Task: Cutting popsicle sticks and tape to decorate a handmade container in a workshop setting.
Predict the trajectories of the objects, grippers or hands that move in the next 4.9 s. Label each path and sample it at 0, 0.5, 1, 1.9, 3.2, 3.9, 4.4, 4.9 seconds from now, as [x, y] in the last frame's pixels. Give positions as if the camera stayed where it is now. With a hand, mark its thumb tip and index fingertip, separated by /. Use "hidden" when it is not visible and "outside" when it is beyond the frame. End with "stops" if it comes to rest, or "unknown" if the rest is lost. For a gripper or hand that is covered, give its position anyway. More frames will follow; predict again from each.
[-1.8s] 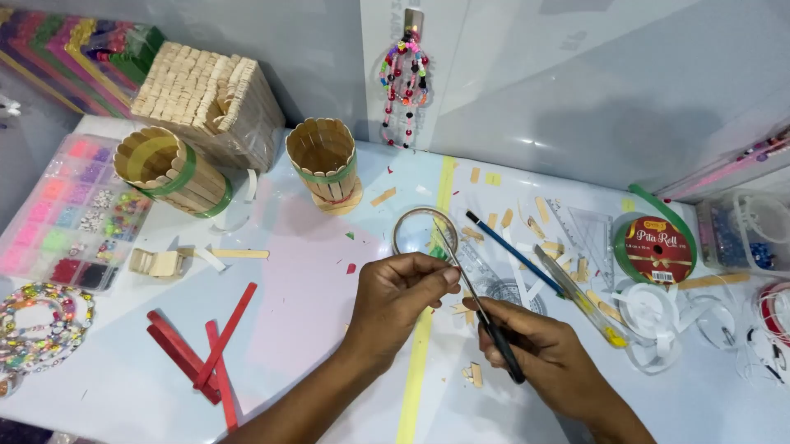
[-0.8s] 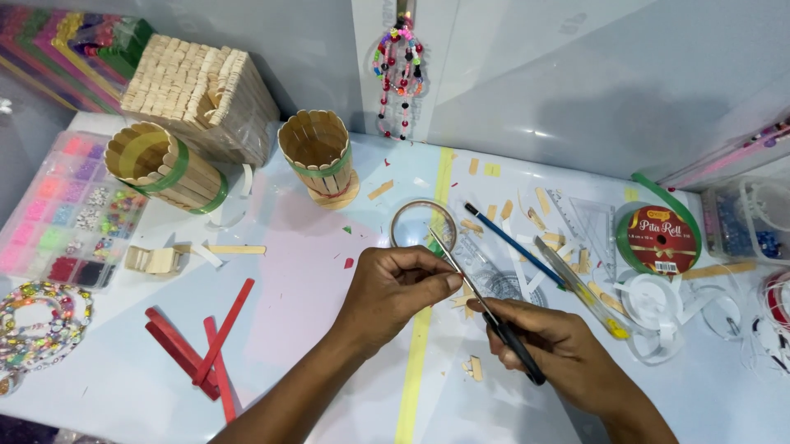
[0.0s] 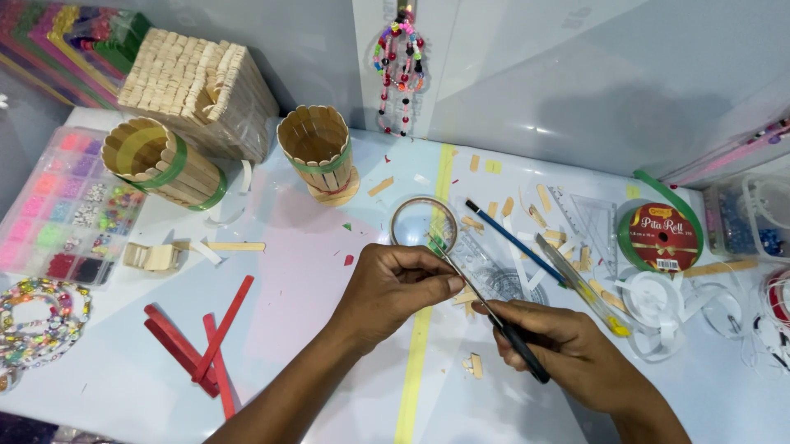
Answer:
black-handled scissors: [488, 310] [492, 313] [519, 293] [531, 282] [484, 311] [477, 308] stops
short red popsicle stick piece: [447, 276] [449, 280] [461, 287] [449, 301] [461, 275] [461, 276] [457, 275] [455, 272]
left hand: [460, 284]/[461, 281] [463, 290]/[465, 283] [472, 291]/[467, 290] [493, 317]/[490, 312] [465, 280]/[463, 281] [467, 281]/[464, 285] [461, 280]/[460, 279] [460, 279]/[458, 280]
right hand: [518, 338]/[481, 302] [507, 357]/[477, 308] [498, 332]/[498, 285] [491, 314]/[512, 274] [471, 349]/[462, 308] [464, 350]/[458, 308] stops

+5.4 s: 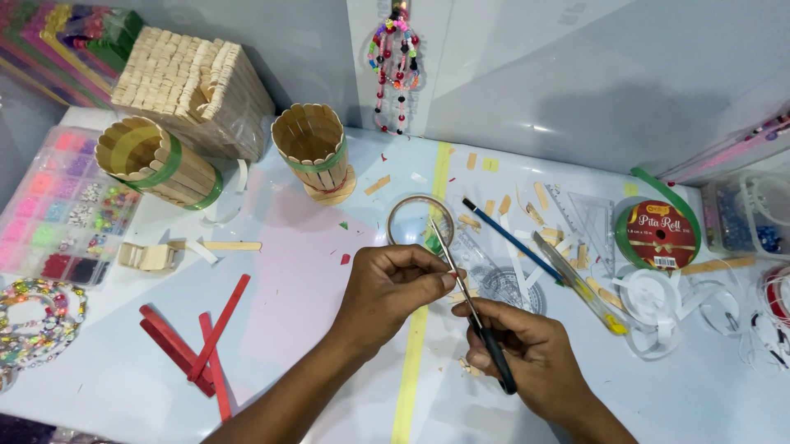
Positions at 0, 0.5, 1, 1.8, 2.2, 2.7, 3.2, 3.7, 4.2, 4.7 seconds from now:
black-handled scissors: [472, 307] [480, 302] [478, 304] [485, 316] [485, 318] [486, 316] [478, 300] [480, 305] stops
left hand: [453, 279]/[452, 278] [463, 281]/[464, 274] [462, 278]/[460, 275] [461, 290]/[458, 283] [460, 296]/[457, 287] [459, 291]/[457, 280] [463, 274]/[463, 269] [461, 280]/[461, 277] stops
right hand: [466, 353]/[457, 312] [469, 342]/[463, 301] [469, 348]/[462, 304] [488, 359]/[469, 318] [492, 360]/[468, 323] [488, 355]/[471, 314] [469, 341]/[461, 294] [477, 348]/[464, 306] [479, 350]/[465, 309] [486, 357]/[470, 313]

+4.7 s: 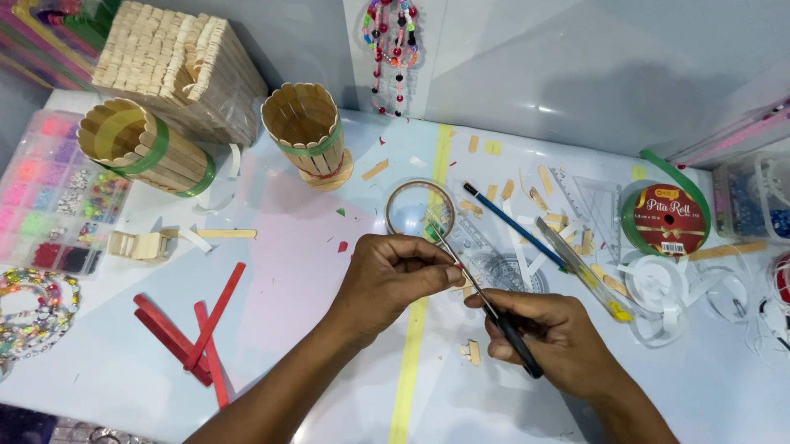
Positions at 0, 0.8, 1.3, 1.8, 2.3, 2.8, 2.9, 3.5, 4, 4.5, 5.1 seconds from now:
left hand: [460, 275]/[458, 269] [459, 266]/[457, 263] [456, 269]/[457, 264] [457, 273]/[456, 269] [460, 263]/[460, 262] [460, 266]/[463, 263] [459, 264]/[461, 263] [458, 261]/[459, 262] [457, 260]/[458, 263] [460, 261]/[457, 266] [453, 256]/[451, 259]
right hand: [487, 347]/[470, 302] [475, 338]/[466, 294] [478, 343]/[468, 294] [480, 348]/[466, 297] [469, 337]/[461, 289] [484, 341]/[462, 295] [485, 340]/[462, 294] [489, 339]/[456, 297] [489, 336]/[458, 297] [487, 334]/[462, 293] [497, 334]/[456, 298]

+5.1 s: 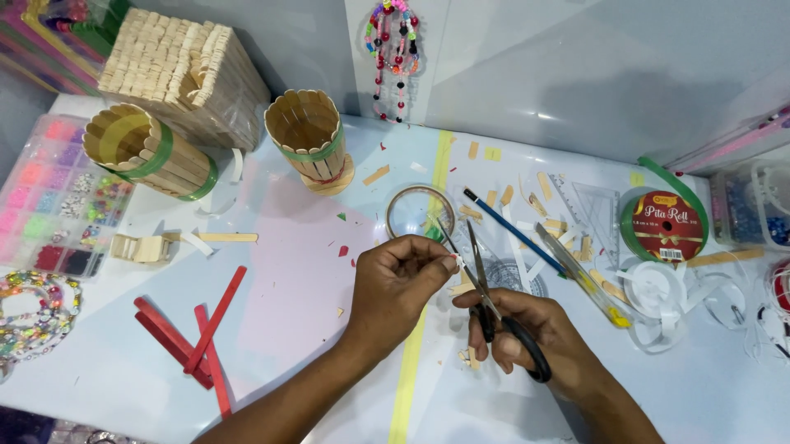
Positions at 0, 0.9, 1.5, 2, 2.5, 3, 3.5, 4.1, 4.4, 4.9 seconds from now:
black-handled scissors: [484, 297] [474, 297] [480, 299] [479, 300] [482, 296] [482, 304] [486, 311] [501, 308] [500, 272] [498, 271]
short red popsicle stick piece: [456, 259] [461, 267] [463, 273] [461, 275] [465, 268] [464, 281] [459, 286] [418, 300] [400, 307] [371, 317]
left hand: [452, 260]/[451, 263] [461, 266]/[460, 266] [465, 277]/[465, 278] [462, 280]/[461, 277] [469, 274]/[468, 271] [461, 283]/[464, 280] [460, 287]/[460, 282] [449, 288]/[451, 285] [414, 285]/[420, 291] [404, 222]/[417, 215]
right hand: [496, 337]/[456, 302] [474, 328]/[449, 297] [486, 342]/[458, 297] [482, 343]/[460, 308] [478, 335]/[462, 299] [488, 344]/[462, 306] [486, 352]/[464, 315] [488, 336]/[479, 285] [490, 310]/[507, 253] [494, 303]/[511, 245]

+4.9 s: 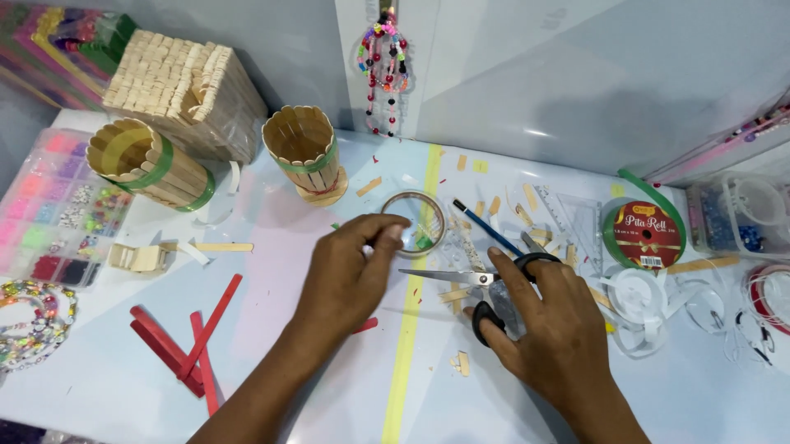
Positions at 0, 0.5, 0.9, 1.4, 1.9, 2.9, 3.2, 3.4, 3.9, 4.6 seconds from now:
black-handled scissors: [485, 279] [474, 289] [531, 265] [485, 290] [562, 242] [542, 243] [534, 243] [533, 251] [522, 252] [517, 252]
tiny round red cutout: hidden [438, 322] [438, 322] [438, 322] [438, 322] [438, 322] [438, 322] [445, 318] [463, 309] [490, 294]
left hand: [394, 231]/[407, 225] [446, 282]/[446, 288] [415, 248]/[414, 255] [461, 285]/[463, 287] [415, 240]/[417, 241] [486, 382]/[539, 375] [537, 407]/[540, 411] [474, 333]/[495, 328] [432, 320]/[424, 337] [485, 289]/[483, 293]
right hand: [482, 310]/[497, 253] [474, 318]/[482, 262] [526, 295]/[544, 242] [486, 310]/[489, 262] [543, 281]/[569, 239] [534, 270]/[549, 235] [540, 279]/[556, 246] [539, 282]/[553, 247] [532, 293]/[540, 257] [492, 307]/[492, 285]

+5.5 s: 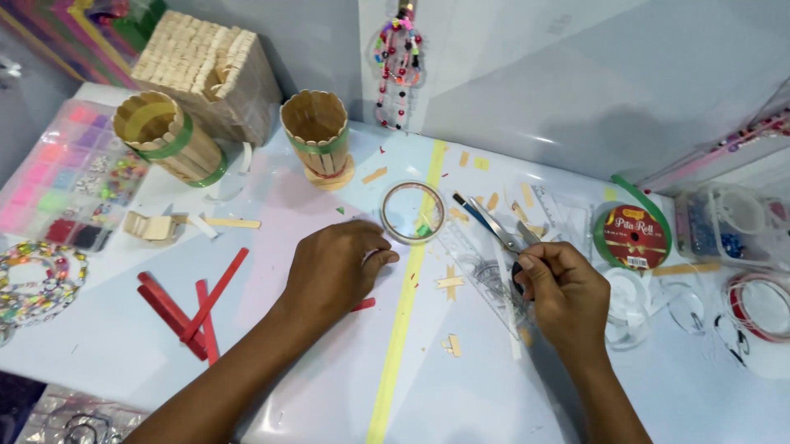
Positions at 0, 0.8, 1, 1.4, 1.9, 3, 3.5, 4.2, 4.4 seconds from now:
tiny round red cutout: [518, 257] [507, 262] [495, 271] [496, 270] [494, 274] hidden hidden hidden hidden
small wooden cross ornament: [451, 282] [451, 282] [451, 282] [456, 301] [456, 306] [448, 282] [450, 282] [462, 268] [458, 269]
left hand: [386, 259]/[390, 250] [439, 286]/[446, 275] [433, 285]/[437, 277] [443, 295]/[447, 289] [443, 296]/[442, 295] [437, 280]/[443, 269] [439, 280]/[439, 275] [462, 275]/[462, 277] [457, 276]/[454, 282]
right hand: [527, 256]/[523, 258] [508, 264]/[510, 262] [498, 271]/[498, 270] [498, 271]/[499, 271] [497, 275]/[497, 275] [462, 297]/[458, 293] [465, 295]/[462, 291] [473, 284]/[478, 276] [468, 283]/[471, 279]

